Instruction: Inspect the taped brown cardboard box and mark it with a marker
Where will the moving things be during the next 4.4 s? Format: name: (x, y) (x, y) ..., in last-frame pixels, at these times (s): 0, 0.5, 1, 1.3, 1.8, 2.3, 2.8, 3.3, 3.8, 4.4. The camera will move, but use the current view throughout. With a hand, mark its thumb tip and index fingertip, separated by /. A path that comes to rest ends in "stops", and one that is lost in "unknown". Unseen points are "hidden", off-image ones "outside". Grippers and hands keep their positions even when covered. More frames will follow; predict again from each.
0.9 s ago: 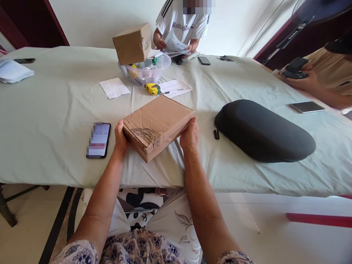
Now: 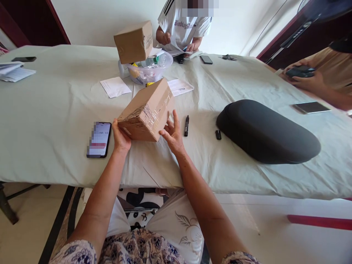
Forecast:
taped brown cardboard box with scribbled corner: (146, 111) (144, 109) (151, 111) (152, 111) (143, 110) (143, 110) (148, 110) (156, 110) (153, 107) (150, 107)
left hand: (115, 117)/(126, 113) (116, 117)/(126, 112) (133, 121)/(133, 118) (142, 126)/(137, 112) (127, 120)/(135, 117) (125, 120)/(134, 117) (124, 117)/(134, 115) (130, 119)/(130, 112) (142, 124)/(133, 111) (128, 119)/(132, 112)
right hand: (161, 131)/(174, 109) (160, 133)/(161, 114) (171, 126)/(168, 116) (166, 129)/(170, 112) (148, 143)/(156, 115) (150, 142)/(156, 117) (156, 133)/(157, 122) (159, 130)/(155, 129) (158, 129)/(156, 127) (178, 120)/(179, 117)

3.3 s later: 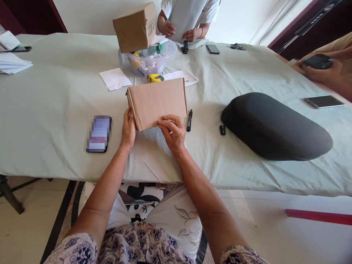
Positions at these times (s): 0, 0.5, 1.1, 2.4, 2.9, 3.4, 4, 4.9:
taped brown cardboard box with scribbled corner: (157, 103) (155, 101) (152, 100) (148, 102) (155, 107) (150, 107) (151, 109) (151, 103)
left hand: (131, 113)/(130, 106) (143, 118)/(133, 105) (128, 113)/(132, 105) (133, 113)/(124, 106) (149, 122)/(125, 106) (143, 117)/(119, 106) (144, 117)/(125, 107) (132, 120)/(122, 104)
right hand: (160, 125)/(157, 124) (159, 124)/(157, 122) (181, 114)/(182, 111) (177, 115)/(177, 111) (159, 121)/(175, 120) (170, 117)/(175, 124) (168, 118)/(177, 126) (172, 117)/(171, 114)

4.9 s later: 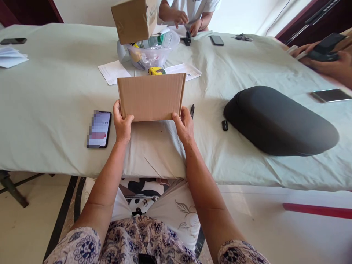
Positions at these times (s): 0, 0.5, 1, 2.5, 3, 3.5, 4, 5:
taped brown cardboard box with scribbled corner: (151, 98) (157, 107) (156, 107) (155, 110) (156, 111) (147, 107) (155, 99) (150, 99)
left hand: (132, 116)/(122, 99) (124, 108)/(116, 101) (153, 118)/(127, 99) (127, 114)/(117, 100) (127, 109)/(124, 113) (135, 109)/(116, 96) (158, 125)/(149, 107) (139, 113)/(137, 105)
right hand: (173, 112)/(172, 109) (174, 112)/(180, 107) (163, 121)/(180, 111) (178, 112)/(184, 96) (188, 112)/(184, 112) (161, 125)/(160, 126) (162, 120)/(160, 120) (168, 114)/(170, 113)

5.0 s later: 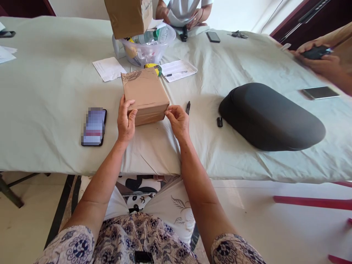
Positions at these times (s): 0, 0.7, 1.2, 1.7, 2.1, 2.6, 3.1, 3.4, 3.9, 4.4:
taped brown cardboard box with scribbled corner: (145, 95) (147, 93) (152, 92) (153, 93) (155, 93) (154, 94) (152, 100) (148, 98) (148, 92) (150, 92)
left hand: (135, 110)/(133, 101) (127, 107)/(111, 100) unknown
right hand: (164, 111)/(166, 110) (152, 123)/(152, 117) (149, 124)/(149, 118) (148, 123)/(148, 117) (171, 107)/(181, 98) (186, 103)/(185, 103) (183, 104)/(181, 100) (171, 109)/(171, 106) (173, 111)/(172, 108) (156, 115)/(173, 108)

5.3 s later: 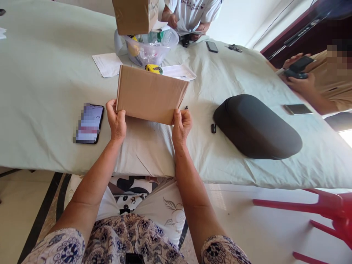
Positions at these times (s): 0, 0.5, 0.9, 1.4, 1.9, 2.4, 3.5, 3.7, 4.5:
taped brown cardboard box with scribbled corner: (151, 95) (147, 100) (151, 101) (152, 107) (155, 116) (153, 117) (152, 124) stops
left hand: (123, 106)/(118, 103) (122, 114)/(116, 105) (118, 103)/(117, 108) (111, 104)/(118, 100) unknown
right hand: (179, 108)/(177, 120) (178, 110)/(175, 117) (190, 114)/(181, 118) (189, 113)/(190, 98) (201, 110)/(187, 117) (185, 108)/(186, 100) (183, 113)/(181, 101) unknown

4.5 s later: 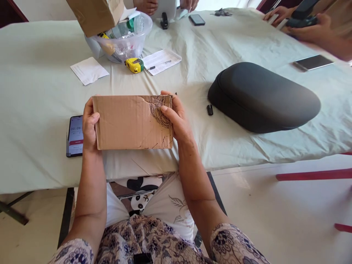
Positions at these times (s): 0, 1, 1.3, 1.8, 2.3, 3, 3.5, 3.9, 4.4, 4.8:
taped brown cardboard box with scribbled corner: (133, 122) (131, 127) (132, 127) (132, 129) (132, 130) (133, 132) (133, 134) stops
black marker pen: hidden (174, 103) (180, 98) (228, 101) (195, 129) (210, 127) (191, 110) (174, 119) hidden hidden
left hand: (97, 114)/(96, 98) (153, 125)/(156, 113) (151, 126)/(154, 115) (151, 127)/(149, 116) (151, 129)/(149, 116) (152, 130)/(150, 119) (151, 137)/(154, 123) (150, 137)/(153, 122) (152, 141)/(151, 126) (67, 144)/(53, 141)
right hand: (161, 106)/(159, 94) (168, 113)/(166, 112) (174, 100)/(175, 97) (229, 116)/(234, 93) (186, 129)/(186, 122) (202, 121)/(197, 123) (186, 110)/(184, 104) (169, 126)/(169, 116) (158, 141)/(168, 101) (161, 135)/(165, 100)

